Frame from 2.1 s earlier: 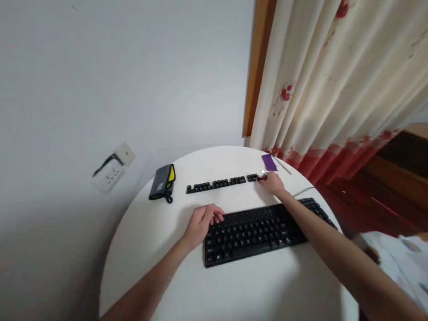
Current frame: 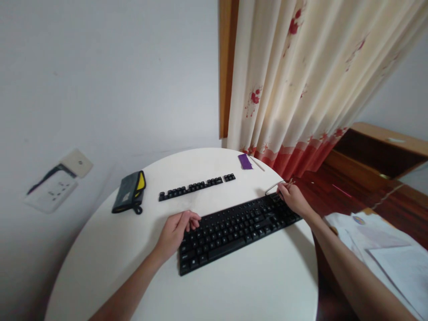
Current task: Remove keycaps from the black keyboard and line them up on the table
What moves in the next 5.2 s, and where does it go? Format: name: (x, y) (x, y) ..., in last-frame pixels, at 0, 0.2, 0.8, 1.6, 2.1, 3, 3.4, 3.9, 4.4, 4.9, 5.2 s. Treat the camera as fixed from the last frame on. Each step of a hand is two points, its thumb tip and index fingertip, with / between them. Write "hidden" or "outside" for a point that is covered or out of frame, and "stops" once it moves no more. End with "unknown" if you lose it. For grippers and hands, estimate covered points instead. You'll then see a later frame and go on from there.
wire keycap puller with black handle: (284, 187) (281, 190) (284, 189) (270, 186) (220, 214) (220, 225) (221, 222) (227, 215) (224, 220) (219, 227) (220, 227)
black keycap: hidden hidden hidden (252, 194) (201, 220) (204, 225) (205, 223) (200, 219) (200, 220) (203, 223) (203, 224)
left hand: (192, 211)/(200, 220) (192, 212)/(200, 221) (191, 211)/(200, 221) (198, 217)/(201, 214) (198, 222)/(202, 211) (202, 225)/(205, 221) (205, 229)/(206, 222) (200, 221)/(202, 216) (201, 223)/(202, 218) (202, 227)/(202, 220) (204, 229)/(203, 222)
right hand: (277, 184)/(278, 195) (275, 189)/(276, 198) (278, 185)/(278, 196) (261, 182)/(261, 192) (211, 214)/(208, 220) (210, 224)/(206, 226) (211, 222)/(207, 224) (218, 214)/(215, 218) (219, 216)/(214, 227) (208, 230)/(203, 224) (209, 229)/(204, 225)

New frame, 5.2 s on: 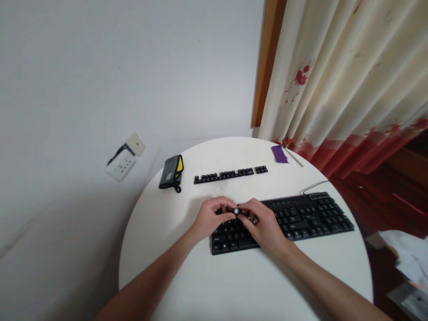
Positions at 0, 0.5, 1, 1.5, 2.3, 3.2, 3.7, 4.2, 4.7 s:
wire keycap puller with black handle: (253, 218) (251, 220) (257, 214) (289, 168) (281, 166) stops
black keycap: (236, 211) (238, 214) (244, 209) (281, 169) (276, 169) stops
left hand: (237, 216)/(235, 209) (238, 219)/(237, 212) (230, 208)/(235, 205) (220, 196)/(230, 203) (218, 195)/(227, 203) (219, 194)/(228, 204) (220, 194)/(229, 204) (224, 197)/(232, 207) (225, 198)/(233, 208)
right hand: (241, 217)/(237, 213) (241, 221)/(236, 215) (244, 214)/(242, 210) (281, 172)/(282, 170) (277, 173)/(279, 172) stops

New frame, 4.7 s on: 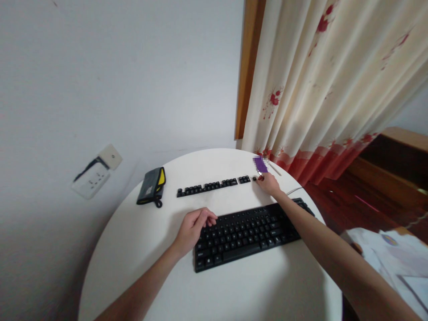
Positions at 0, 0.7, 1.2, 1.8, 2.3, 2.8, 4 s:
wire keycap puller with black handle: (261, 175) (261, 175) (311, 179) (310, 194) (306, 196) (310, 196) (239, 216)
left hand: (209, 211)/(217, 221) (209, 212)/(217, 221) (210, 212)/(217, 221) (212, 212)/(217, 221) (212, 213)/(218, 222) (212, 213)/(218, 222) (217, 218)/(219, 214)
right hand: (258, 182)/(259, 182) (258, 181)/(259, 182) (311, 173)/(301, 182) (302, 191)/(304, 202) (298, 194)/(299, 204) (303, 189)/(302, 201) (230, 215)/(225, 219)

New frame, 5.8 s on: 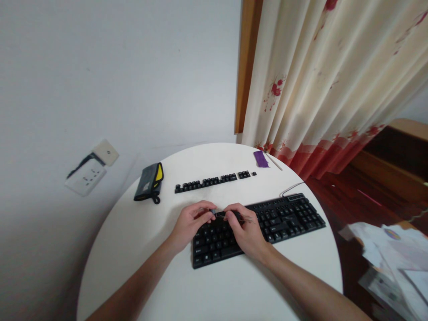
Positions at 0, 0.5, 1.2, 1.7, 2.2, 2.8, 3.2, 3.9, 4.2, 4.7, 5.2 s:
wire keycap puller with black handle: (237, 216) (235, 218) (233, 223) (234, 223) (234, 223) (273, 173) (269, 173) (264, 170) (264, 170) (263, 170) (273, 164)
black keycap: (214, 212) (215, 214) (218, 219) (218, 220) (220, 220) (266, 175) (263, 175) (258, 172) stops
left hand: (214, 213)/(215, 209) (214, 216)/(215, 212) (217, 222)/(215, 218) (216, 220)/(215, 219) (217, 222)/(216, 221) (210, 210)/(213, 214) stops
right hand: (229, 213)/(224, 216) (232, 213)/(222, 216) (220, 224)/(217, 219) (221, 225)/(217, 219) (219, 227)/(217, 220) (267, 177)/(269, 176) (265, 178)/(266, 176) (261, 176)/(262, 174) (260, 176)/(261, 174) (260, 176)/(261, 175) (267, 164)/(267, 167)

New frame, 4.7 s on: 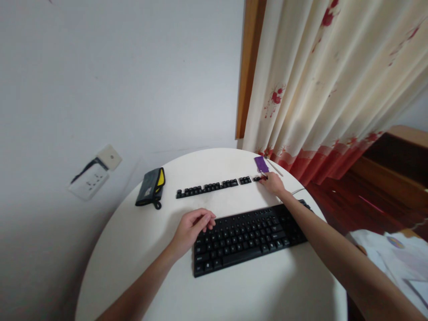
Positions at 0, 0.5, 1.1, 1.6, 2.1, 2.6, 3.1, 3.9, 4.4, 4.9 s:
wire keycap puller with black handle: (264, 176) (274, 170) (322, 194) (313, 197) (317, 197) (318, 197) (320, 198) (256, 211) (239, 223) (236, 233)
black keycap: hidden hidden hidden hidden hidden hidden hidden (236, 222) (222, 224) (222, 229)
left hand: (212, 215)/(214, 220) (212, 216)/(215, 221) (214, 217)/(216, 221) (214, 217)/(216, 221) (214, 217)/(216, 222) (215, 217)/(217, 222) (215, 218)/(217, 222) (219, 223)/(222, 209) (220, 226)/(222, 219) (222, 230)/(221, 223)
right hand: (261, 181)/(262, 180) (268, 170)/(268, 173) (316, 190)/(312, 200) (305, 195)/(305, 204) (310, 191)/(308, 203) (310, 191)/(308, 203) (313, 191)/(310, 202) (245, 210)/(245, 216) (229, 221)/(226, 226) (227, 233)/(222, 235)

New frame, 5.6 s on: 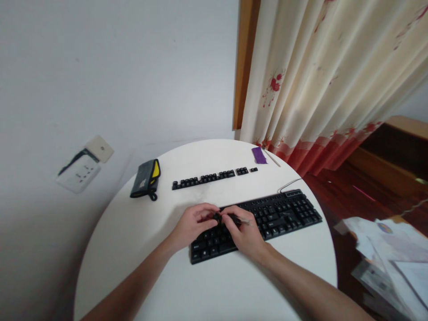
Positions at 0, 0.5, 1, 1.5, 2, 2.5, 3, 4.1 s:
black keycap: (218, 217) (220, 216) (219, 215) (211, 211) (216, 213) (218, 217) stops
left hand: (218, 222)/(219, 212) (216, 219)/(220, 215) (217, 222)/(218, 214) (212, 214)/(215, 208) (215, 218)/(215, 212) stops
right hand: (225, 217)/(220, 219) (227, 214)/(222, 218) (226, 214)/(223, 218) (232, 210)/(227, 218) (229, 213)/(221, 217) (221, 223)/(218, 218) stops

